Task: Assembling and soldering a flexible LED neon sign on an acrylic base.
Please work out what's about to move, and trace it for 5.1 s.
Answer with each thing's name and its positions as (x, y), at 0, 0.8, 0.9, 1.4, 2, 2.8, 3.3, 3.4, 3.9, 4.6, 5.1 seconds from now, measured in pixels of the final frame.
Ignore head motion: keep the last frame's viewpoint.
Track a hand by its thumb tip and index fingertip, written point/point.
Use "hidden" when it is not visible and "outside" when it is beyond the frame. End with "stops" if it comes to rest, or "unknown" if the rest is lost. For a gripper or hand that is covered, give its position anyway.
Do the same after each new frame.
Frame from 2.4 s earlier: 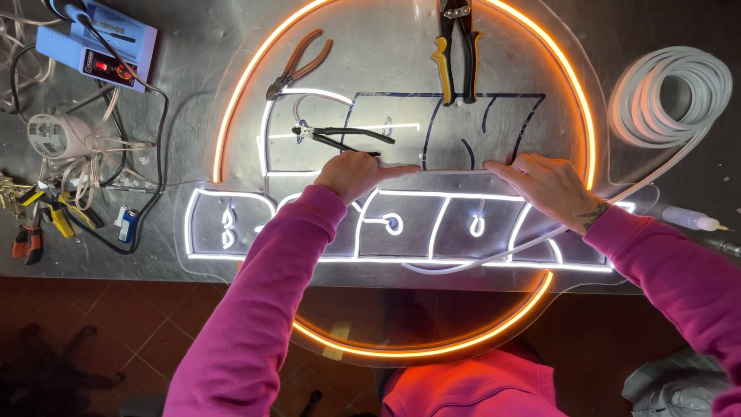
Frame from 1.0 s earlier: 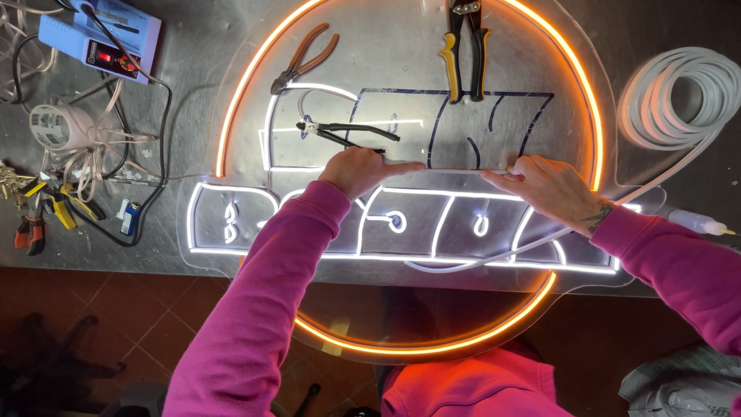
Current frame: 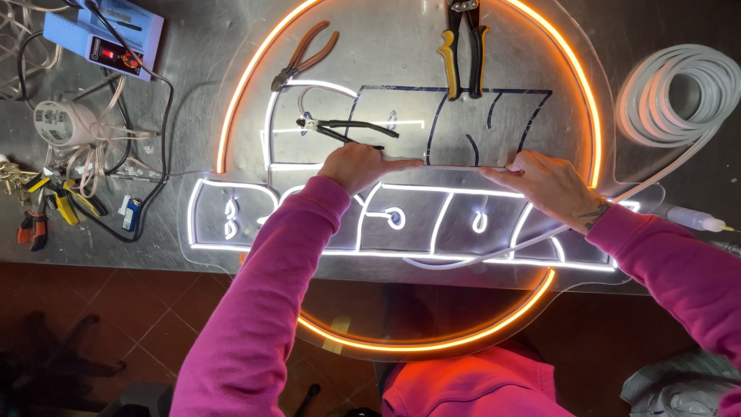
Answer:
right hand: (510, 167)/(485, 168) (515, 165)/(496, 167) (515, 164)/(496, 167) (515, 162)/(495, 163) (516, 160)/(491, 163) (513, 160)/(491, 163) (515, 157)/(496, 158) (518, 158)/(496, 156) (515, 167)/(512, 161) (511, 168)/(508, 160) (510, 174)/(508, 167)

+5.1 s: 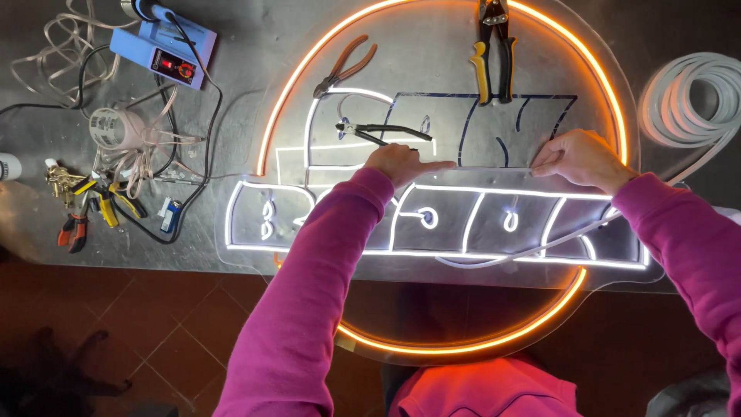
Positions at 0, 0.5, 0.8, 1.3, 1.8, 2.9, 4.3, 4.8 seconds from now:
left hand: (402, 167)/(455, 157) (394, 158)/(439, 137) (400, 154)/(402, 156) (395, 159)/(393, 164) (392, 157)/(398, 163) (405, 152)/(408, 154) stops

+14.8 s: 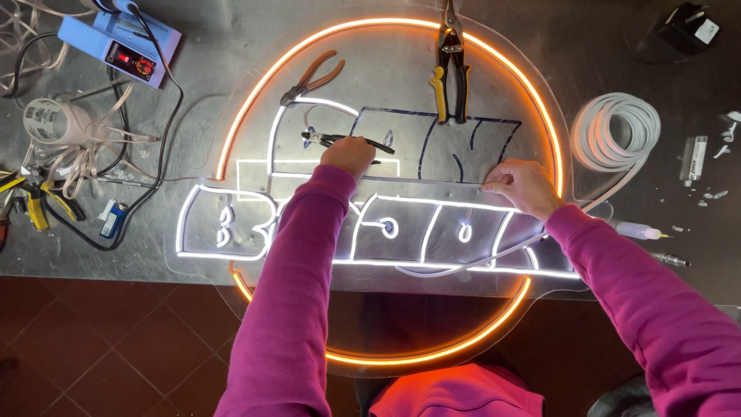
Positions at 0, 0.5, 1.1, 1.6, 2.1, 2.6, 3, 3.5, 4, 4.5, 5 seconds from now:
left hand: (352, 158)/(356, 161) (351, 157)/(356, 161) (351, 158)/(355, 160) (350, 158)/(356, 161) (348, 157)/(355, 162) (343, 162)/(351, 165) (341, 167)/(349, 169) (341, 171)/(347, 171) (342, 175)/(348, 171) (321, 126)/(318, 124) (326, 142)/(334, 137)

